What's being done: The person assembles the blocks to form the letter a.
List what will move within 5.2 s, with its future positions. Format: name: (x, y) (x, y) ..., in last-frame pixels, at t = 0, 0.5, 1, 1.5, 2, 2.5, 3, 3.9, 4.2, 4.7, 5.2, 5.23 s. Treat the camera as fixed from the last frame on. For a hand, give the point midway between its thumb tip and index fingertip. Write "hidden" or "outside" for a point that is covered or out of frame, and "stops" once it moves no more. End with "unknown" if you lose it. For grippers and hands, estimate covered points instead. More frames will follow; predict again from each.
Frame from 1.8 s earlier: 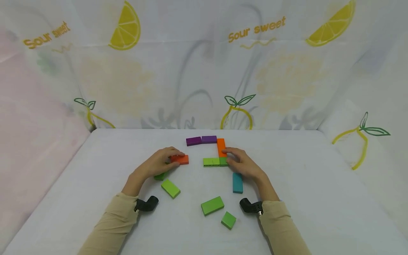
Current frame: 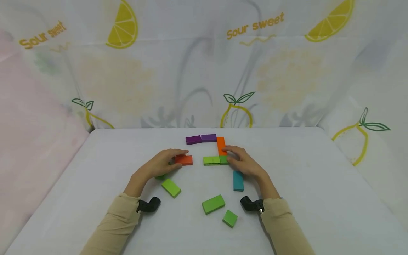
red-orange rectangular block: (184, 160) (185, 161) (187, 162) (189, 162) (191, 161) (193, 161) stops
left hand: (181, 161) (181, 162) (184, 162) (185, 163) (188, 162) (190, 162) stops

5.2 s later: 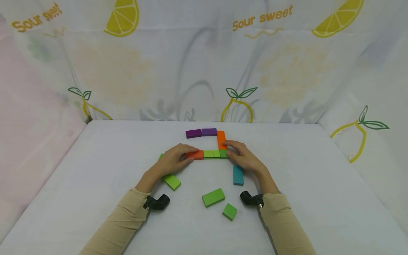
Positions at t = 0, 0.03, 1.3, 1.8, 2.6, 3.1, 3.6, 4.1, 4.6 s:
teal rectangular block: (238, 175) (238, 175) (238, 175) (238, 175) (239, 175) (238, 176) (234, 175) (231, 173) (228, 170)
right hand: (221, 149) (221, 149) (233, 160) (240, 174) (237, 178) (238, 178) (235, 177) (230, 175) (228, 173)

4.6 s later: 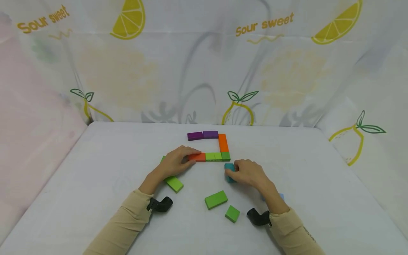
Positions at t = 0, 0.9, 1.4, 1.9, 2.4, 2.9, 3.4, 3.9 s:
green rectangular block: (164, 158) (164, 158) (164, 158) (164, 158) (164, 158) (164, 158) (164, 158) (167, 166)
left hand: (194, 158) (194, 158) (194, 158) (194, 158) (194, 157) (187, 146) (162, 163) (161, 168)

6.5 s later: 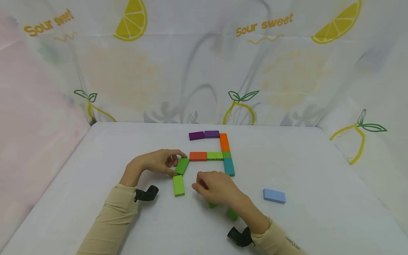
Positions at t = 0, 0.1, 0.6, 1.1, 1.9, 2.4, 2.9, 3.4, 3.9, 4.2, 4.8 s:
lime green rectangular block: (178, 186) (178, 186) (178, 184) (179, 184) (187, 184) (190, 183) (191, 182) stops
right hand: (193, 187) (190, 189) (177, 190) (177, 189) (189, 190) (194, 189) (195, 188) stops

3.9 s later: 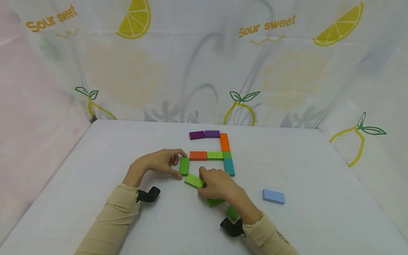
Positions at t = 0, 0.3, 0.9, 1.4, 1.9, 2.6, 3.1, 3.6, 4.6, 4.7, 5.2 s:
green rectangular block: (215, 202) (215, 202) (215, 202) (215, 202) (215, 202) (216, 199) (216, 197) (215, 191) (216, 188) stops
right hand: (198, 186) (198, 186) (197, 188) (197, 188) (196, 188) (210, 201) (211, 200) (210, 195) (210, 191) stops

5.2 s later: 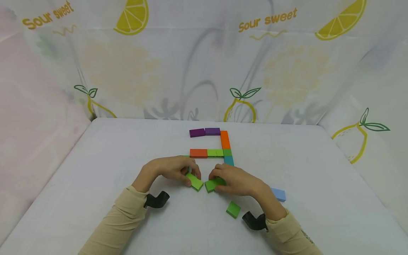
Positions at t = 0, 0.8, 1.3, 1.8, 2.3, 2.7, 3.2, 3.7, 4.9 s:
small green square block: (233, 210) (233, 210) (233, 210) (233, 210) (233, 210) (233, 210) (233, 209) (232, 206) (234, 189)
left hand: (191, 184) (191, 184) (191, 184) (194, 181) (209, 179) (212, 184) (214, 184) stops
right hand: (209, 187) (208, 186) (208, 185) (214, 183) (226, 198) (229, 205) (231, 209) (231, 208) (233, 193)

